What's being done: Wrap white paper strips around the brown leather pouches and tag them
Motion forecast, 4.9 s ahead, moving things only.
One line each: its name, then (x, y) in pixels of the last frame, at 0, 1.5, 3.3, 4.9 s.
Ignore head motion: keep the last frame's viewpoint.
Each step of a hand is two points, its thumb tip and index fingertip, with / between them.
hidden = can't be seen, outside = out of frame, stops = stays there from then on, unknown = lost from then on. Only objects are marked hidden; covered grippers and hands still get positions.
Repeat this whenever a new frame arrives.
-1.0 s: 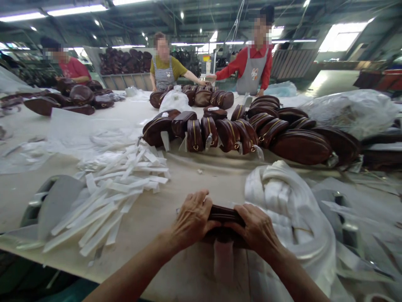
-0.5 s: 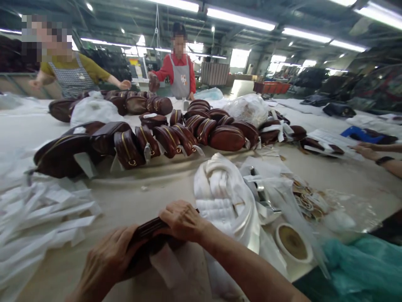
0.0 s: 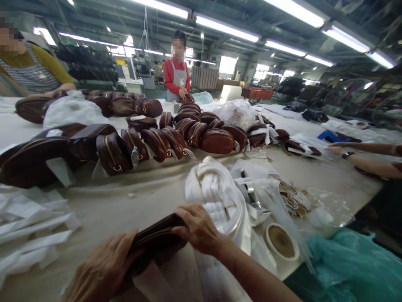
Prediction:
brown leather pouch: (154, 247) hidden (156, 256) (159, 243)
wide white paper wrap: (154, 283) hidden (155, 256) (159, 242)
right hand: (176, 226)/(178, 213) (277, 242)/(278, 238) (179, 224)/(177, 218) outside/(150, 298)

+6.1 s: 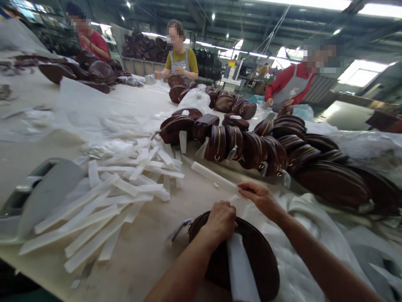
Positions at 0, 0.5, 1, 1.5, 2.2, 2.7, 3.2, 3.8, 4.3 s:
wide white paper wrap: (242, 270) (239, 271) (238, 272) (237, 269) (237, 267) (237, 259) stops
white paper strip: (215, 178) (237, 209) (238, 213) (224, 212) (206, 211) stops
left hand: (236, 225)/(235, 219) (238, 223)/(233, 216) (237, 220)/(233, 214) (237, 222)/(231, 221) (234, 225)/(228, 212) (224, 221)/(227, 213) (232, 216)/(230, 214) (222, 289)/(242, 275) (220, 286)/(242, 281)
right hand: (237, 193)/(233, 191) (252, 223)/(247, 224) (254, 218)/(248, 217) (253, 220)/(255, 230) (233, 205)/(230, 205) (246, 248)/(233, 243) (244, 272)/(230, 257) (244, 270)/(233, 259) (259, 301)/(239, 276)

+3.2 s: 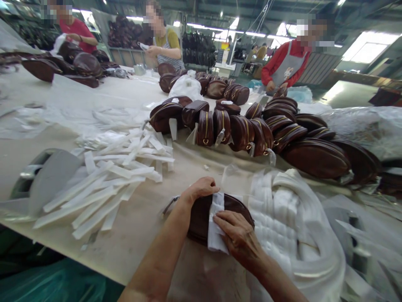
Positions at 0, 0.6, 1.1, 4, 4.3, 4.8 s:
left hand: (217, 190)/(216, 190) (203, 241)/(219, 231) (202, 240)/(220, 236) (206, 241)/(218, 240) (209, 238)/(219, 236) (207, 244)/(218, 240)
right hand: (223, 230)/(211, 219) (222, 228)/(213, 221) (234, 249)/(217, 231) unknown

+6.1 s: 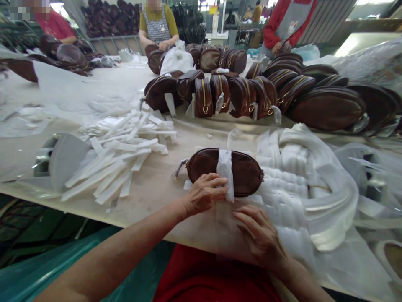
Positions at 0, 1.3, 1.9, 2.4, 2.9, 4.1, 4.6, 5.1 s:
brown leather pouch: (225, 173) (225, 173) (226, 174) (226, 177) (226, 176) (210, 173) stops
piece of clear tape: hidden hidden hidden hidden hidden hidden outside (310, 178)
left hand: (225, 196)/(227, 190) (223, 195)/(226, 192) (220, 196)/(226, 192) (218, 202)/(219, 199) (225, 175)/(228, 172) (224, 179)/(230, 174) stops
right hand: (242, 222)/(231, 213) (228, 241)/(216, 236) (235, 200)/(218, 202) (228, 161)/(224, 166) (223, 161)/(225, 166) unknown

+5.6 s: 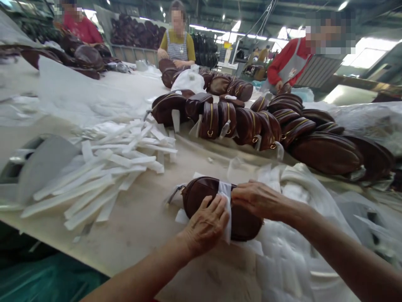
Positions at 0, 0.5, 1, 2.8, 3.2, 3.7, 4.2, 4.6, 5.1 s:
brown leather pouch: (223, 208) (223, 212) (223, 210) (208, 194) (208, 194) (215, 200) (224, 208) (227, 211) (227, 210)
wide white paper wrap: (225, 206) (227, 208) (226, 208) (209, 196) (209, 196) (213, 202) (220, 211) (217, 216) (216, 211)
paper hang tag with string: hidden hidden hidden outside outside outside (256, 232) (205, 208) (206, 204)
right hand: (234, 200)/(237, 207) (224, 193)/(225, 187) (229, 182)/(225, 184) outside outside outside (272, 182)/(271, 178) (193, 175)/(196, 181) (189, 177)/(191, 184)

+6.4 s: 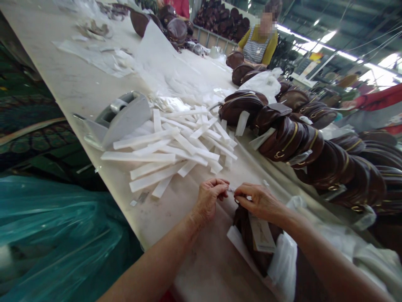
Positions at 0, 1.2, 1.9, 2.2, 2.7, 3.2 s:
paper hang tag with string: (262, 232) (255, 209) (252, 213) (248, 207) (240, 193) (242, 190)
left hand: (228, 186)/(228, 189) (236, 192)/(232, 194) (235, 190)/(235, 188) (231, 193)/(236, 185) (249, 202)/(246, 187) (249, 204)/(244, 185)
right hand: (238, 197)/(235, 202) (246, 212)/(247, 203) (256, 215)/(250, 209) (255, 215)/(246, 212) (248, 197)/(243, 189) (248, 197)/(245, 186)

